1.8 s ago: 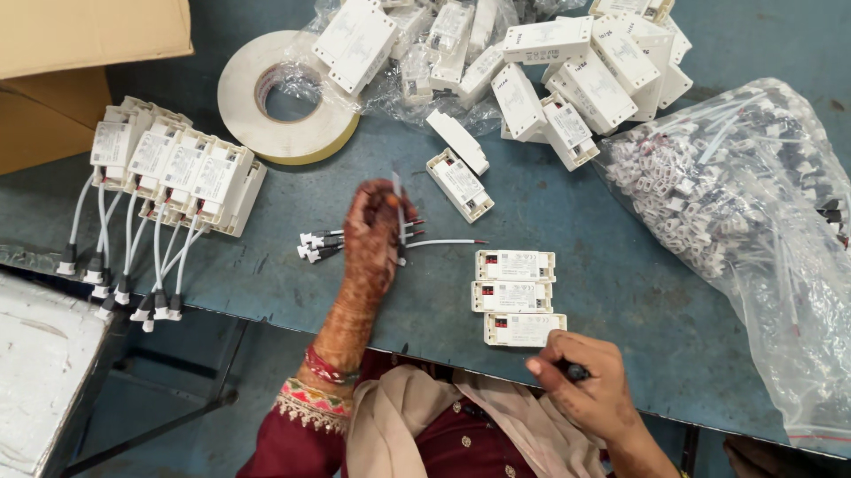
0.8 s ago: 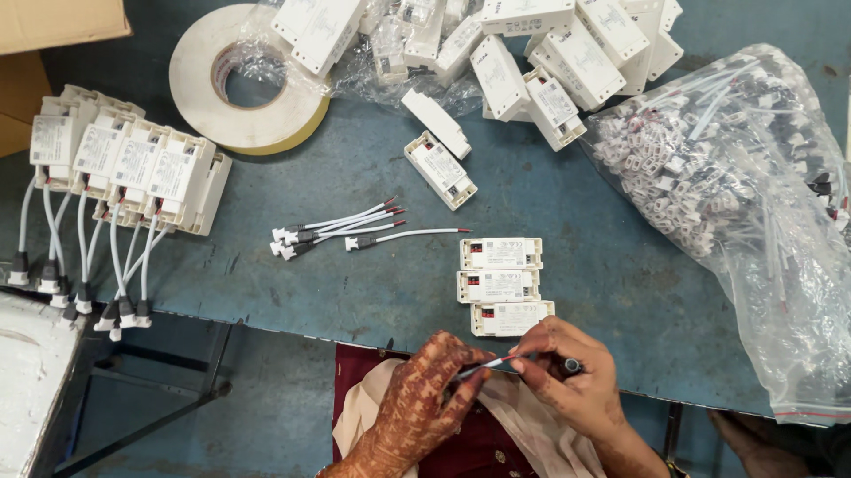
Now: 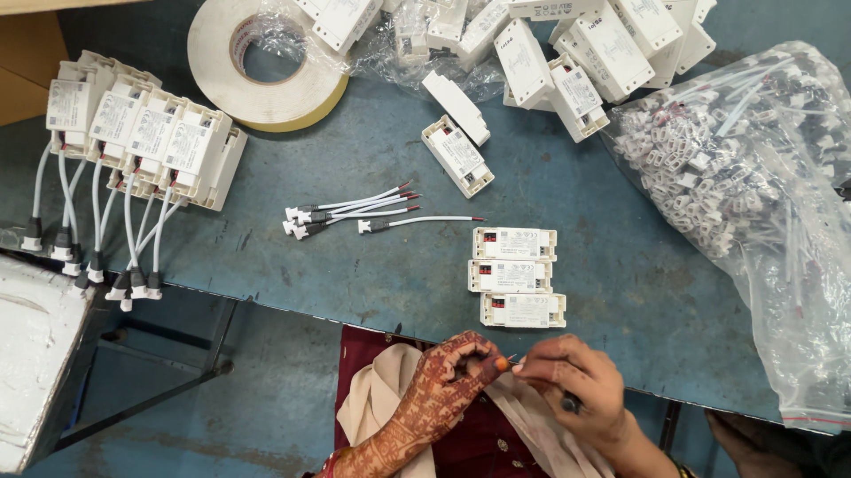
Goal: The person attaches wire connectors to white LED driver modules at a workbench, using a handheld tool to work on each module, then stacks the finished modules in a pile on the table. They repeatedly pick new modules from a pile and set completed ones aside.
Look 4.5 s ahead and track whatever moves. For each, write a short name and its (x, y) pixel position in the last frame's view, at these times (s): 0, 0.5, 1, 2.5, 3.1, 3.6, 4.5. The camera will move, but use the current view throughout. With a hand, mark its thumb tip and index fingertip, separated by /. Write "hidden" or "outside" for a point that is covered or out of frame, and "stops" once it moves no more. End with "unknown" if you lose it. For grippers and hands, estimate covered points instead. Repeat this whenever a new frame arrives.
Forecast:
black pen-like screwdriver: (568, 400) (623, 364) (566, 367) (604, 363) (605, 361) (626, 360) (556, 329)
short white connector cable: (472, 368) (431, 355) (440, 350) (423, 296) (425, 296) (427, 296) (435, 290)
left hand: (499, 365)/(497, 359) (484, 358)/(483, 345) (485, 367)/(492, 354) (450, 322)/(473, 300) (454, 319)/(474, 297) (464, 315)/(476, 298) (479, 316)/(485, 299)
right hand: (525, 378)/(525, 368) (581, 349)/(578, 345) (515, 367)/(521, 361) (571, 363)/(567, 355) (574, 363)/(566, 352) (752, 391)/(633, 396) (599, 317)/(564, 350)

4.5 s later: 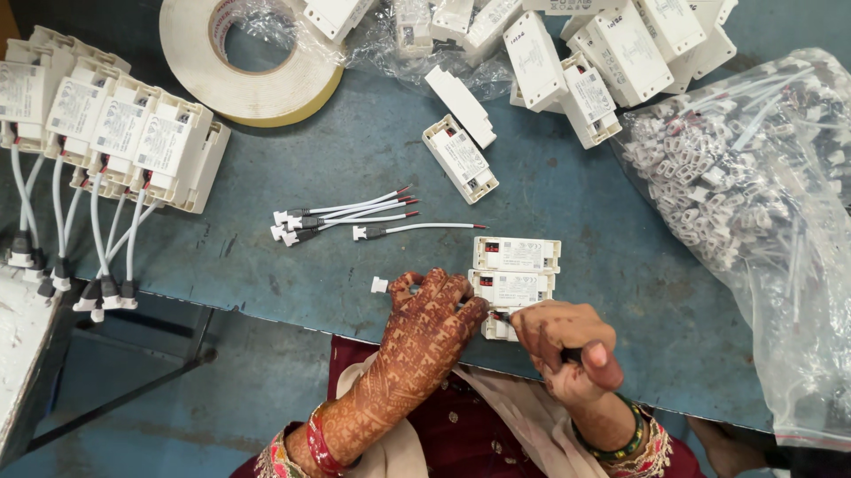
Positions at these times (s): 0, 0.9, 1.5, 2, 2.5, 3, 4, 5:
black pen-like screwdriver: (558, 348) (563, 352) (563, 353) (573, 354) (573, 346) (583, 351) (576, 360) (662, 352)
short white connector cable: (431, 297) (432, 290) (436, 288) (441, 289) (431, 302) (421, 290) (432, 278) (426, 310)
left hand: (476, 325)/(482, 308) (483, 333)/(484, 317) (484, 329)/(482, 319) (488, 341)/(493, 323) (483, 332)/(486, 313) (492, 326)/(497, 315) (493, 332)/(501, 318) (478, 327)/(481, 306)
right hand: (605, 343)/(563, 366) (612, 361)/(575, 375) (612, 364)/(576, 376) (653, 366)/(587, 380) (632, 344)/(579, 371) (632, 354)/(594, 377) (634, 358)/(580, 382) (761, 357)/(664, 380)

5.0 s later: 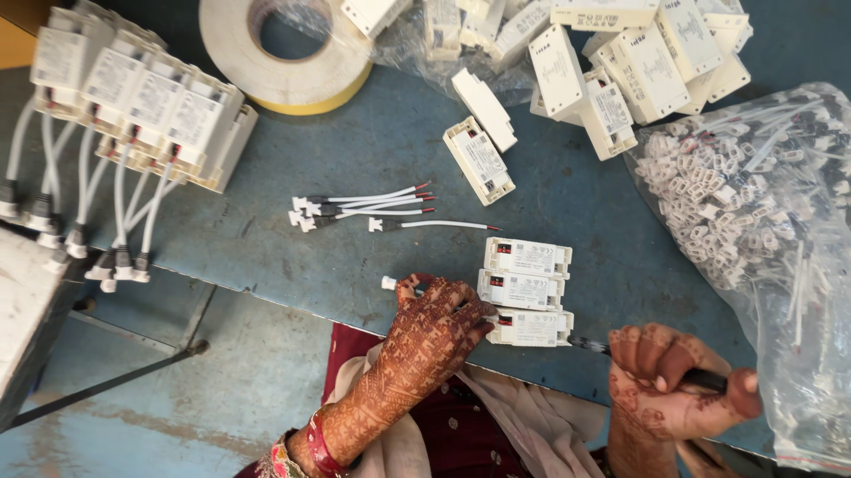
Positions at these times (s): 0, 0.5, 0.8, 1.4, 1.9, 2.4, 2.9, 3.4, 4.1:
black pen-like screwdriver: (662, 368) (638, 370) (602, 367) (574, 356) (564, 355) (578, 357) (599, 348) (605, 349) (551, 301)
short white connector cable: (440, 300) (471, 318) stops
short white connector cable: (433, 223) (433, 223) (425, 236) (482, 339) (476, 361) (436, 335) (423, 280) (427, 276) (428, 272)
left hand: (481, 330)/(485, 309) (447, 238)/(445, 221) (460, 233)/(461, 214) (474, 347)/(485, 338) (492, 360)/(493, 341) (462, 329)/(470, 314) (458, 286)/(463, 275) (455, 288)/(467, 273) (458, 292)/(470, 278)
right hand: (761, 377)/(663, 396) (723, 390)/(632, 396) (569, 355)/(560, 347) (523, 346)/(520, 340) (520, 347)/(521, 341) (542, 341)/(543, 338) (604, 343)/(569, 321) (662, 360)/(582, 340) (601, 287)/(548, 321)

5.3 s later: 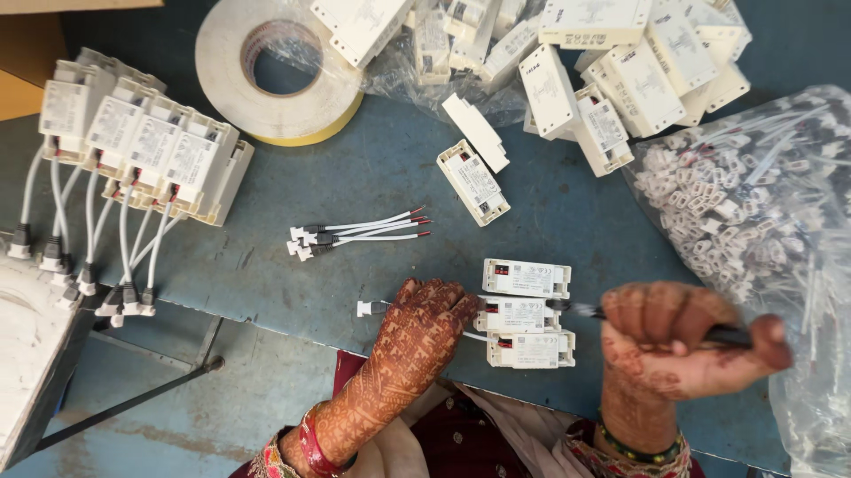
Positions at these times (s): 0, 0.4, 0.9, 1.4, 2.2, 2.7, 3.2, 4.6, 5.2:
black pen-like screwdriver: (672, 327) (654, 347) (644, 352) (589, 317) (625, 306) (584, 281) (563, 276) (546, 300) (554, 280)
short white connector cable: (362, 223) (364, 221) (390, 225) (476, 302) (423, 255) (429, 250) (433, 251) (432, 261) (436, 251)
left hand: (459, 325)/(476, 301) (399, 235)/(392, 215) (441, 227)/(441, 216) (505, 306)/(507, 290) (459, 270)/(476, 255) (464, 273)/(478, 254) (470, 274)/(482, 256) (473, 283)/(483, 280) (478, 267)/(484, 264)
right hand: (786, 326)/(687, 356) (771, 350)/(672, 379) (754, 364)/(656, 379) (532, 300)/(535, 292) (712, 322)/(598, 303) (669, 292)/(567, 287) (631, 277)/(555, 294) (597, 305)/(551, 318) (605, 272)/(557, 287)

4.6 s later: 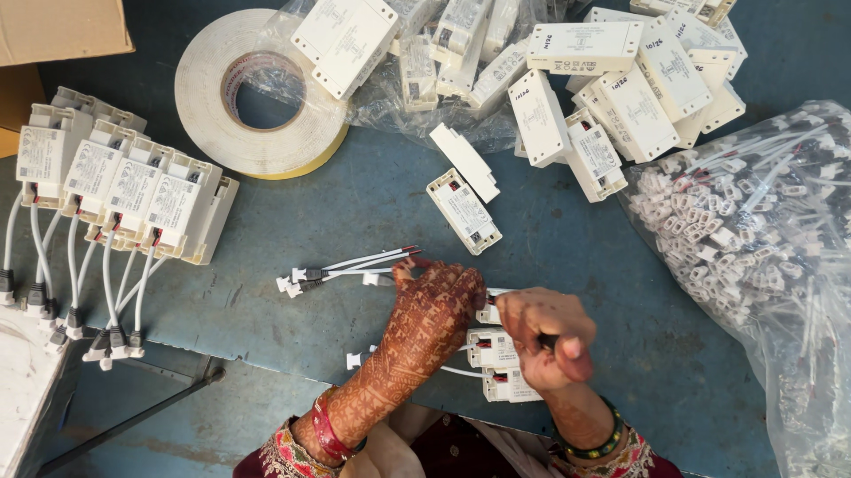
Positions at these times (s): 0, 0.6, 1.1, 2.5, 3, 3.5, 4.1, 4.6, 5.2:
black pen-like screwdriver: (540, 332) (549, 305) (656, 340) (642, 312) (637, 320) (631, 320) (626, 324) stops
white LED driver module: (521, 384) (521, 384) (521, 384) (142, 134) (128, 171) stops
white LED driver module: (503, 348) (503, 348) (503, 348) (90, 123) (74, 164) stops
white LED driver module: (505, 307) (505, 307) (505, 307) (33, 114) (26, 151) stops
short white connector cable: (447, 369) (447, 369) (447, 369) (140, 275) (69, 276) stops
short white connector cable: (425, 287) (429, 277) (430, 291) (7, 263) outside stops
white LED driver module: (464, 211) (464, 211) (464, 211) (464, 211) (464, 211) (473, 213) (511, 349) stops
white LED driver module: (464, 162) (464, 162) (464, 162) (464, 162) (464, 162) (464, 162) (464, 162) (481, 221) (516, 297)
left hand: (468, 306)/(478, 304) (473, 288)/(479, 285) (469, 326)/(462, 277) (191, 163)/(55, 96) (330, 207)/(270, 159) (449, 193)/(482, 172) (509, 244)/(516, 194) (463, 233)/(469, 204) (506, 300)/(517, 259)
right hand: (590, 343)/(546, 347) (600, 301)/(552, 310) (744, 346)/(643, 358) (727, 262)/(679, 286) (723, 284)/(672, 312) (714, 284)/(669, 307) (705, 288)/(662, 311) stops

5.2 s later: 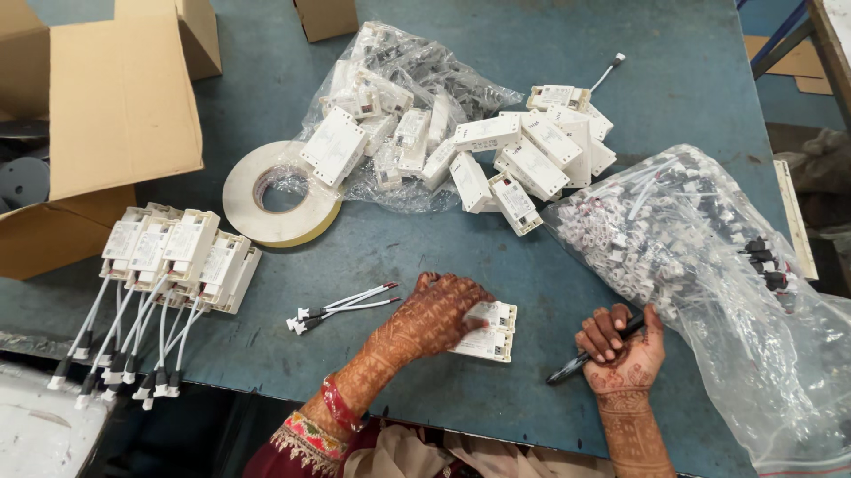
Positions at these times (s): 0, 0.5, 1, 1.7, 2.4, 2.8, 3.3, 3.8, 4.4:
black pen-like screwdriver: (598, 349) (599, 345) (598, 341) (593, 348) (594, 341) (590, 350) (590, 352) (589, 351) (578, 362)
white LED driver module: (332, 145) (332, 145) (341, 135) (463, 262) (471, 260) (480, 282) (482, 294) (471, 280) (472, 303)
white LED driver module: hidden hidden (348, 145) (437, 249) (453, 240) (467, 260) (464, 262) (461, 251) (467, 276)
left hand: (486, 334)/(490, 297) (478, 252)/(457, 192) (374, 156)/(334, 104) (431, 229)/(455, 237) (490, 290)/(466, 226) (479, 288)/(475, 231) (476, 305)/(481, 290) (479, 295)/(465, 229) (424, 286)/(420, 239)
right hand: (654, 304)/(623, 330) (657, 294)/(625, 322) (655, 286)/(623, 313) (646, 302)/(619, 328) (648, 291)/(618, 320) (643, 301)/(615, 328) (642, 302)/(616, 331) (642, 302)/(615, 330) (609, 307)/(598, 326)

